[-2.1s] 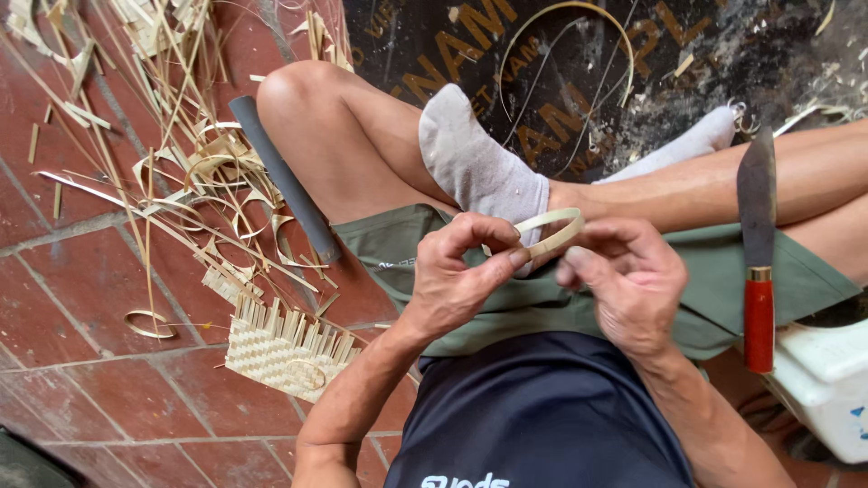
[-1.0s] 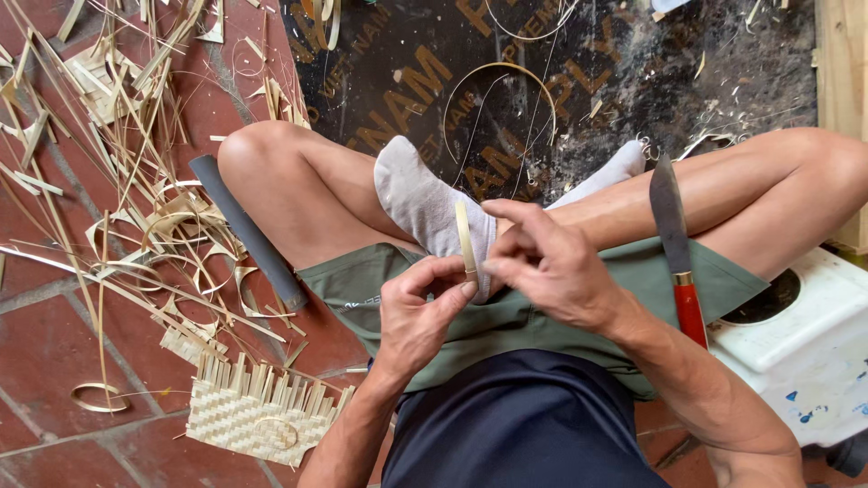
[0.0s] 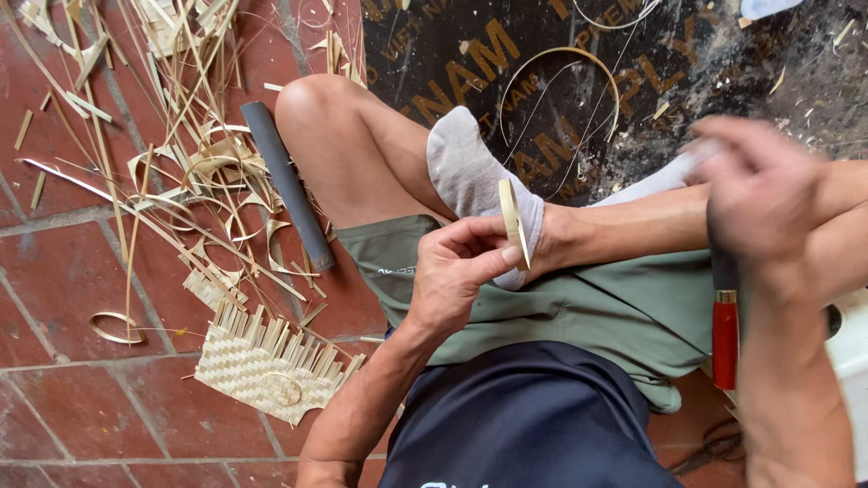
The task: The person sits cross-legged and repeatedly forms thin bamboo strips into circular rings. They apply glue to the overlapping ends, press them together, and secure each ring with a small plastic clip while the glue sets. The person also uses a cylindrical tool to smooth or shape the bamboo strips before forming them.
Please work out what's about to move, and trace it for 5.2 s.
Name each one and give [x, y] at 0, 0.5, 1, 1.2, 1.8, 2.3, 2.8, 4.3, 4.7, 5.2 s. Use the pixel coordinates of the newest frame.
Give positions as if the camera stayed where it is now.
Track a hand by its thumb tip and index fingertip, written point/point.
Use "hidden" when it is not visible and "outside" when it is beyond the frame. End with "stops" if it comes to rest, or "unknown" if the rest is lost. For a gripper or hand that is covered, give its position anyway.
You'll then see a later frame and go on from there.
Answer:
pale bamboo ring: [514, 224] [514, 214] [531, 173] [540, 181] [551, 188] [554, 191] [558, 189] [614, 146] [616, 147] [619, 134]
white glue bottle with red cap: [766, 5] outside [742, 144] [699, 224] [684, 232] [681, 239] [685, 242] outside stops
left hand: [514, 253]/[516, 227] [515, 247]/[515, 214] [541, 221]/[542, 181] [549, 231]/[551, 190] [561, 239]/[571, 198] [564, 243]/[574, 202] [569, 240]/[579, 203] [605, 187]/[607, 153] [611, 192]/[614, 154] [602, 180]/[606, 137]
right hand: [706, 157]/[699, 136] [751, 26]/outside [705, 163]/[764, 97] [672, 232]/[703, 180] [679, 250]/[678, 194] [687, 255]/[679, 202] [693, 257]/[686, 204] outside outside outside

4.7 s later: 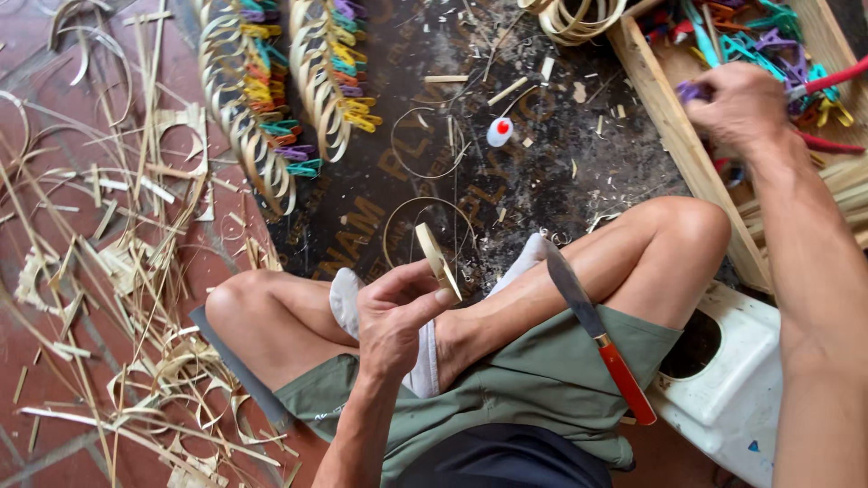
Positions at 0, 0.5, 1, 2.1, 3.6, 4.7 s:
pale bamboo ring: [437, 260] [413, 259] [444, 297] [459, 352] [405, 359] [398, 353]
purple plastic clip: [692, 92] [680, 188] [484, 319] [518, 301] [399, 301] [382, 299]
left hand: [445, 292]/[439, 265] [427, 289]/[421, 258] [470, 334]/[475, 299] [445, 334]/[434, 292] [413, 333]/[401, 310] [403, 313]/[388, 305]
right hand: [683, 89]/[697, 78] [677, 189]/[674, 180] [502, 317]/[497, 300] [528, 282]/[516, 290] [445, 313]/[441, 308] [435, 314]/[431, 291]

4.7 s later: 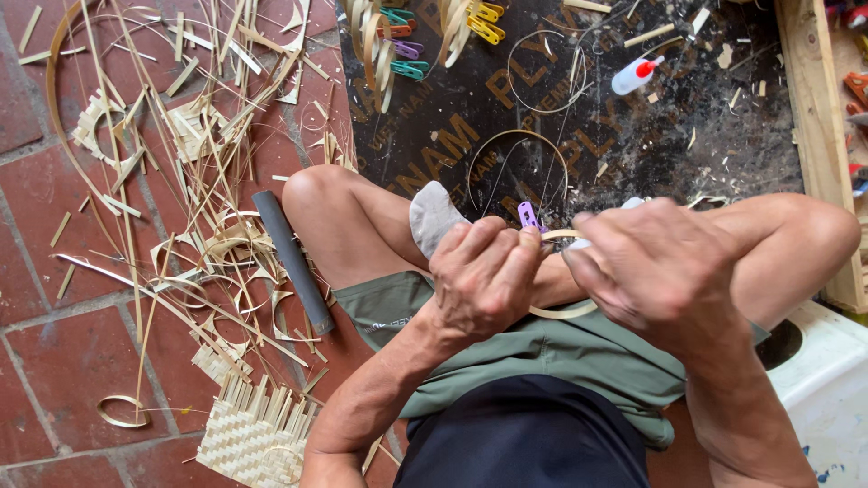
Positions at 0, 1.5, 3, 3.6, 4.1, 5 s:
pale bamboo ring: [559, 274] [456, 58] stops
bamboo strip curved into a ring: [517, 164] [517, 164] [539, 205] [534, 257] [512, 267] [512, 281]
purple plastic clip: [529, 218] [482, 50] stops
left hand: [539, 241]/[532, 227] [422, 158]/[424, 146] [558, 244]/[563, 237] [438, 219]/[452, 196] [481, 257]/[486, 255] [500, 288]/[500, 285]
right hand: [580, 248]/[594, 221] [507, 70]/[503, 75] [576, 264]/[586, 244] [660, 226]/[641, 229] [547, 254]/[543, 251] [530, 278]/[520, 259]

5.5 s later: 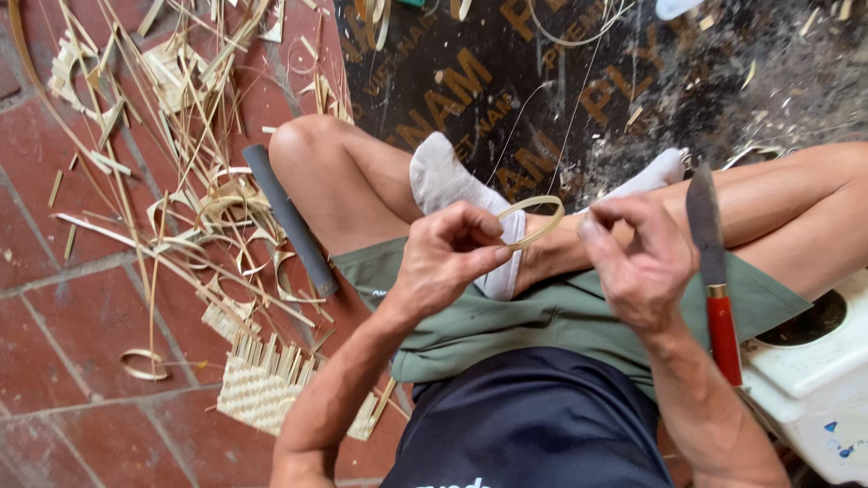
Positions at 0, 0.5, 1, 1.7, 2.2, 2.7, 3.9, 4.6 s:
bamboo strip curved into a ring: [526, 222] [521, 195] [518, 193] [510, 191] [487, 189] [484, 195] [512, 153] [533, 146]
white glue bottle with red cap: [677, 5] [677, 5] [677, 5] [677, 5] [677, 5] [677, 5] [670, 125] [658, 200]
left hand: [507, 251]/[499, 237] [521, 242]/[511, 234] [519, 249]/[514, 236] [508, 243]/[499, 220] [491, 230]/[488, 206] [493, 235]/[490, 215] [528, 195]/[524, 156] [551, 201]/[545, 154]
right hand: [580, 223]/[585, 206] [535, 230]/[560, 208] [531, 227]/[554, 209] [514, 221]/[528, 202] [510, 218]/[517, 202] [500, 237]/[505, 230] [642, 145]/[685, 85] [636, 210]/[645, 155]

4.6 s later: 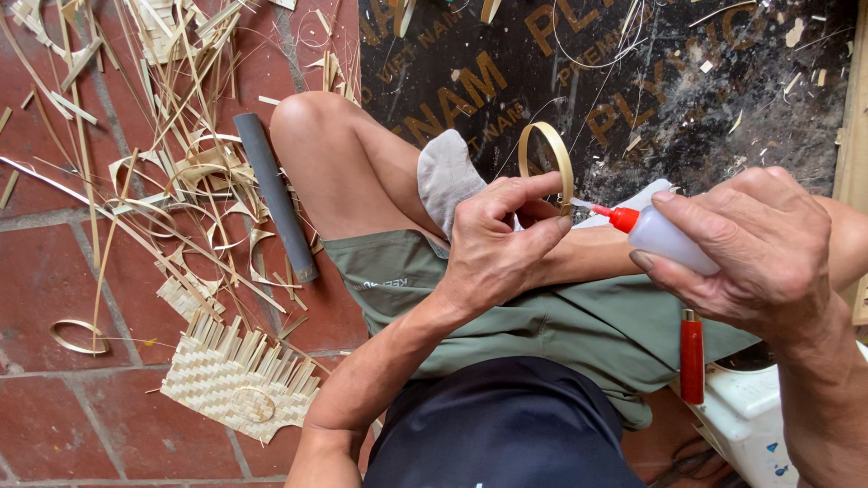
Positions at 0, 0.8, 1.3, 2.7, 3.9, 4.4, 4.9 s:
bamboo strip curved into a ring: [545, 167] [562, 172] [542, 189] [595, 193] [618, 229] [580, 314] [601, 306]
white glue bottle with red cap: [667, 237] [679, 235] [681, 87] [687, 48] stops
orange plastic clip: hidden hidden hidden [851, 246] [637, 265] [609, 263] [602, 235]
left hand: [560, 223]/[560, 177] [568, 227]/[567, 186] [542, 230]/[543, 196] [587, 232]/[590, 203] [613, 280]/[622, 244] [612, 301]/[646, 264] [594, 272]/[609, 252]
right hand: [640, 242]/[659, 194] [660, 246]/[679, 194] [657, 104]/[688, 69] [848, 259]/[859, 246] [666, 283]/[665, 254] [632, 242]/[603, 258] [638, 231]/[621, 218]

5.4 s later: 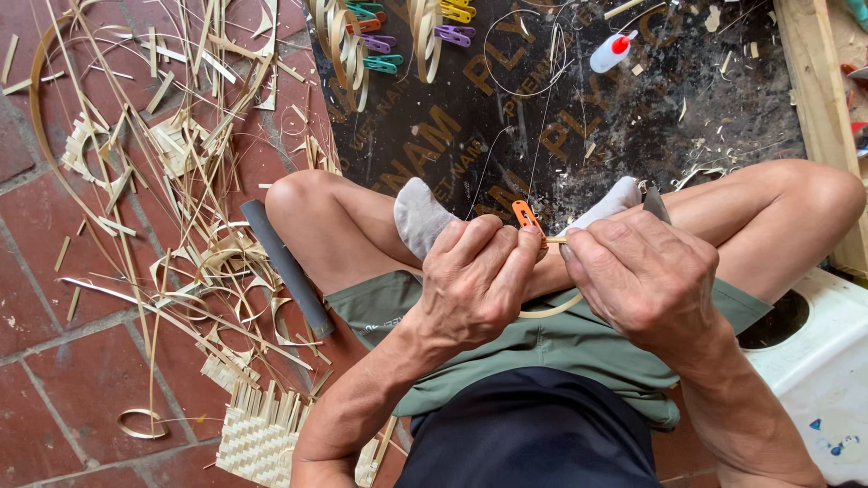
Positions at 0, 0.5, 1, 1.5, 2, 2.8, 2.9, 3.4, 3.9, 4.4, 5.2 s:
bamboo strip curved into a ring: [548, 278] [533, 266] [530, 257] [518, 255] [521, 249] [495, 205] [485, 190] [461, 66] [434, 48] [419, 15] [415, 26]
orange plastic clip: [528, 218] [514, 208] [505, 203] [495, 203] [495, 199] [492, 183] [483, 179] [464, 59] [450, 36] [437, 7] [440, 19]
knife with red handle: [656, 206] [656, 206] [656, 206] [656, 206] [656, 206] [656, 206] [656, 206] [656, 206] [656, 206] [656, 206] [672, 304]
left hand: [532, 258]/[533, 221] [538, 243]/[515, 213] [521, 221]/[507, 206] [506, 220]/[495, 205] [509, 227]/[500, 205] [473, 184]/[476, 179] [465, 175]/[469, 174] [396, 154]/[403, 139] [403, 160]/[409, 147] [401, 161]/[406, 149] [412, 196]/[405, 178]
right hand: [573, 239]/[575, 230] [553, 232]/[560, 226] [542, 222]/[549, 214] [529, 224]/[538, 213] [529, 213]/[541, 213] [504, 199]/[503, 180] [494, 192]/[494, 173] [478, 67]/[475, 62] [453, 26]/[454, 20] outside [652, 278]/[675, 264]

